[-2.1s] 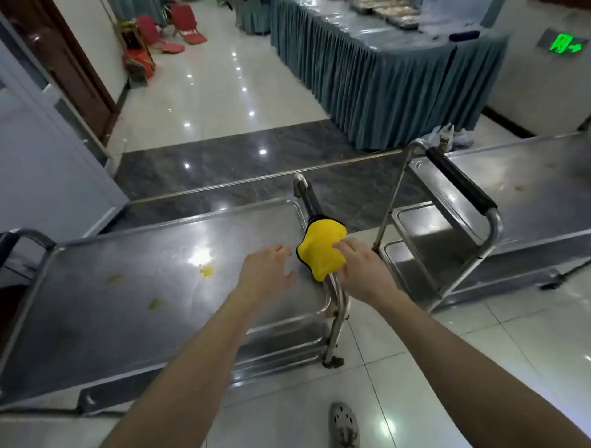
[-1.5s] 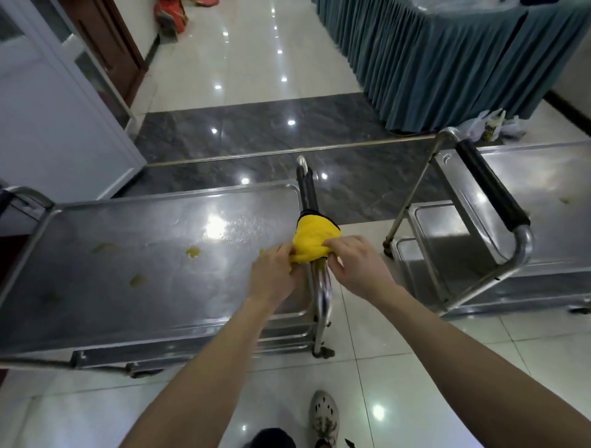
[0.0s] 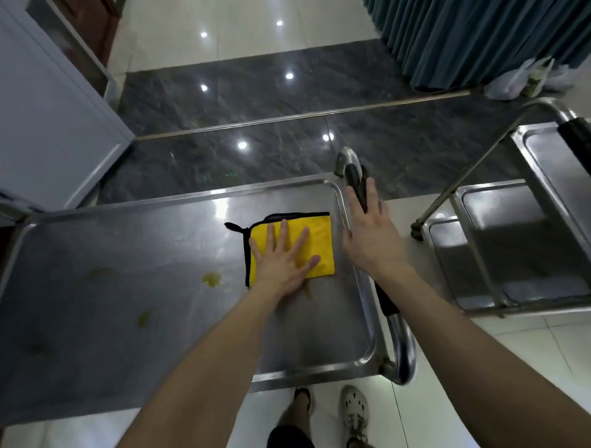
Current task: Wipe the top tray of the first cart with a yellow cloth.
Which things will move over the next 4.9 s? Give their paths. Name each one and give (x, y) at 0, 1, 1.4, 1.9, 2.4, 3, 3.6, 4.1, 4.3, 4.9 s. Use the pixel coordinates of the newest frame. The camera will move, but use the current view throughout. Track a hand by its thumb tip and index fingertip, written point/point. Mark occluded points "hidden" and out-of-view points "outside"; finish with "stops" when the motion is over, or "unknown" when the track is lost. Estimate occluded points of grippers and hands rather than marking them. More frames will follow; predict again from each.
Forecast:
yellow cloth with black trim: (290, 248) (321, 291) (288, 340) (279, 213) (309, 323) (232, 237) (312, 299) (211, 306) (222, 239) (297, 299)
left hand: (318, 256)/(304, 226) (357, 302)/(338, 266) (319, 349)/(298, 311) (311, 216)/(286, 193) (341, 341)/(322, 299) (264, 236)/(238, 215) (345, 317)/(327, 277) (243, 314)/(220, 280) (255, 243)/(231, 218) (327, 322)/(316, 279)
right hand: (346, 228)/(353, 188) (357, 230)/(347, 195) (359, 245)/(348, 199) (359, 241)/(348, 197) (361, 240)/(347, 199) (361, 240)/(348, 201) (361, 238)/(349, 194) (360, 247)/(344, 200) (360, 243)/(345, 198) (355, 239)/(347, 201)

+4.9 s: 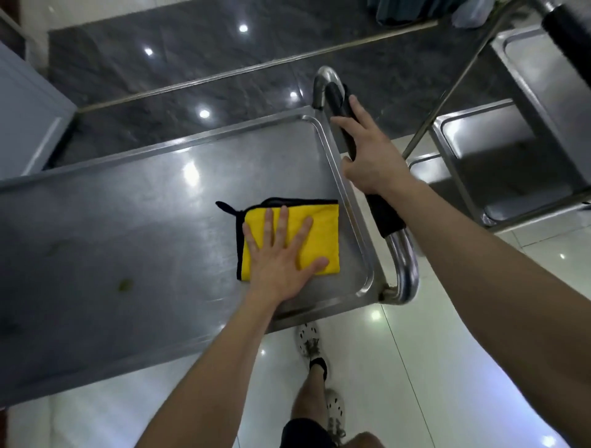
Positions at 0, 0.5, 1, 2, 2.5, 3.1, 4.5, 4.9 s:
yellow cloth with black trim: (289, 240) (230, 296) (228, 305) (138, 321) (136, 315) (88, 315) outside (40, 316)
left hand: (324, 258)/(306, 218) (234, 318)/(216, 284) (117, 363)/(79, 326) (107, 336)/(109, 298) (109, 323)/(106, 300) outside outside outside
right hand: (344, 162)/(330, 120) (274, 220)/(285, 199) (190, 318)/(218, 272) (137, 324)/(148, 285) (105, 350)/(133, 292) (50, 339)/(85, 287) outside (4, 342)/(31, 291)

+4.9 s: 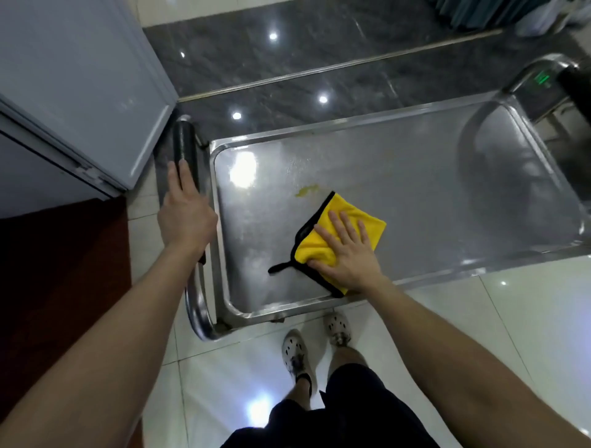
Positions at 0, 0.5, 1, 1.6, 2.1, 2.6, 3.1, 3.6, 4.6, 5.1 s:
yellow cloth with black trim: (338, 242) (262, 173) (328, 191) (242, 196) (301, 270) (385, 254) (398, 146) (331, 212) (355, 256) (328, 271)
left hand: (204, 201)/(180, 162) (201, 201)/(178, 162) (204, 200)/(180, 160) (194, 196)/(171, 158) (185, 190)/(164, 151) (285, 248)/(275, 192) (298, 243)/(290, 171) (296, 242)/(287, 170) (287, 244)/(262, 218) (260, 337)/(254, 297)
right hand: (312, 261)/(320, 224) (233, 189)/(244, 163) (305, 209)/(308, 179) (213, 217)/(218, 190) (278, 294)/(282, 260) (351, 260)/(370, 230) (366, 140)/(388, 128) (310, 235)/(307, 205) (344, 293)/(331, 257) (309, 311)/(303, 262)

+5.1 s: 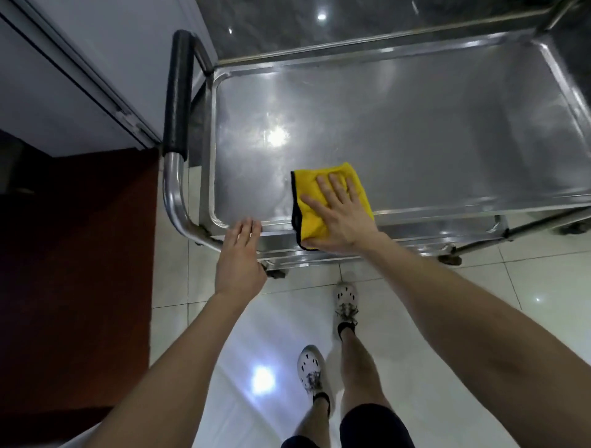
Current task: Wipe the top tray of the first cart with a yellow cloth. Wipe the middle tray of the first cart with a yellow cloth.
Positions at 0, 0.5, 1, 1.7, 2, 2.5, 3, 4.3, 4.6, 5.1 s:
yellow cloth with black trim: (331, 205) (301, 264) (306, 300) (383, 333) (348, 355) (304, 369) (295, 358) (309, 244) (298, 237) (266, 202)
left hand: (255, 260)/(254, 220) (288, 289)/(282, 254) (289, 267)/(299, 287) (368, 321)/(348, 313) (346, 346)/(333, 319) (317, 383)/(301, 364) (277, 353)/(277, 330) (251, 250)/(230, 253) (236, 234)/(236, 246) (237, 237)/(235, 250)
right hand: (306, 241)/(306, 195) (307, 257)/(312, 236) (320, 286)/(322, 282) (408, 328)/(404, 285) (372, 371)/(367, 329) (304, 348)/(309, 354) (320, 339)/(304, 327) (294, 247)/(299, 227) (273, 246)/(280, 222) (245, 214)/(250, 190)

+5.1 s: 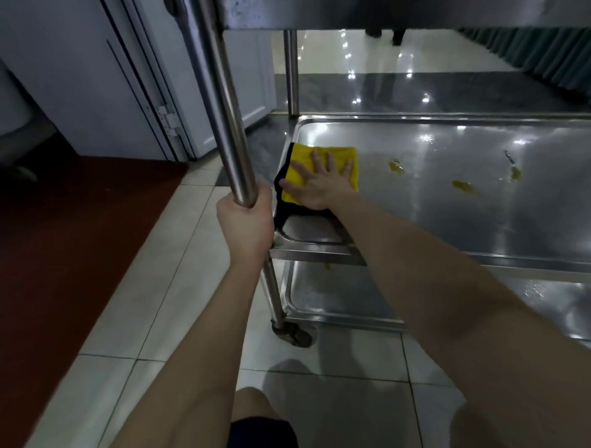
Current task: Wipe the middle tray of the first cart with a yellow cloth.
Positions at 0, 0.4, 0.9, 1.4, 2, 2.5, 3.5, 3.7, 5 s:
yellow cloth with black trim: (319, 179) (333, 215) (442, 211) (345, 209) (375, 204) (411, 229) (490, 237) outside outside
left hand: (264, 187)/(253, 213) (264, 188)/(254, 210) (265, 196)/(257, 213) (263, 197)/(259, 210) (271, 197)/(270, 212) (271, 198)/(263, 212) (432, 213)/(398, 190) (427, 211)/(392, 192) (534, 214)/(493, 183)
right hand: (282, 182)/(296, 162) (300, 226)/(304, 197) (397, 208)/(410, 187) (314, 217)/(318, 189) (335, 206)/(351, 183) (387, 237)/(386, 205) (454, 225)/(455, 196) (567, 231)/(566, 201) (570, 203)/(565, 180)

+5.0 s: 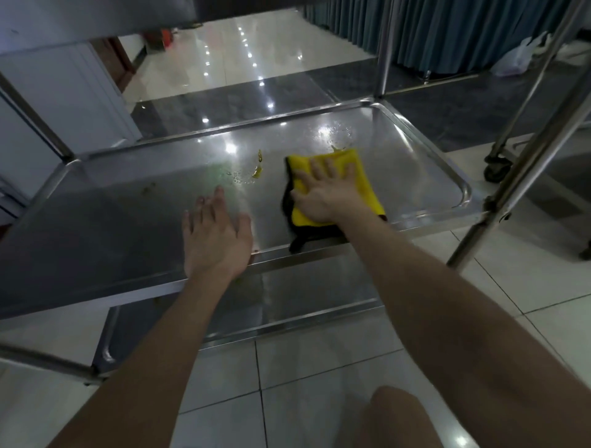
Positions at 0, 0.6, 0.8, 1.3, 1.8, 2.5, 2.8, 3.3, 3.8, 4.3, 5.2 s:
yellow cloth with black trim: (332, 194) (429, 187) (424, 186) (233, 216) (238, 209) (236, 207) (160, 230) (136, 259) (64, 256) (23, 286) (244, 250)
left hand: (239, 213)/(215, 190) (223, 207)/(211, 187) (178, 227)/(162, 207) (164, 225)/(149, 204) (167, 221)/(148, 194) (44, 249)/(43, 226) (39, 248)/(41, 224) outside outside outside (123, 332)/(127, 320)
right hand: (294, 190)/(300, 166) (388, 181)/(397, 160) (384, 181)/(394, 160) (196, 224)/(194, 202) (206, 207)/(203, 186) (203, 209)/(200, 186) (124, 235)/(123, 213) (91, 267)/(116, 226) outside/(45, 229) outside (277, 281)/(248, 246)

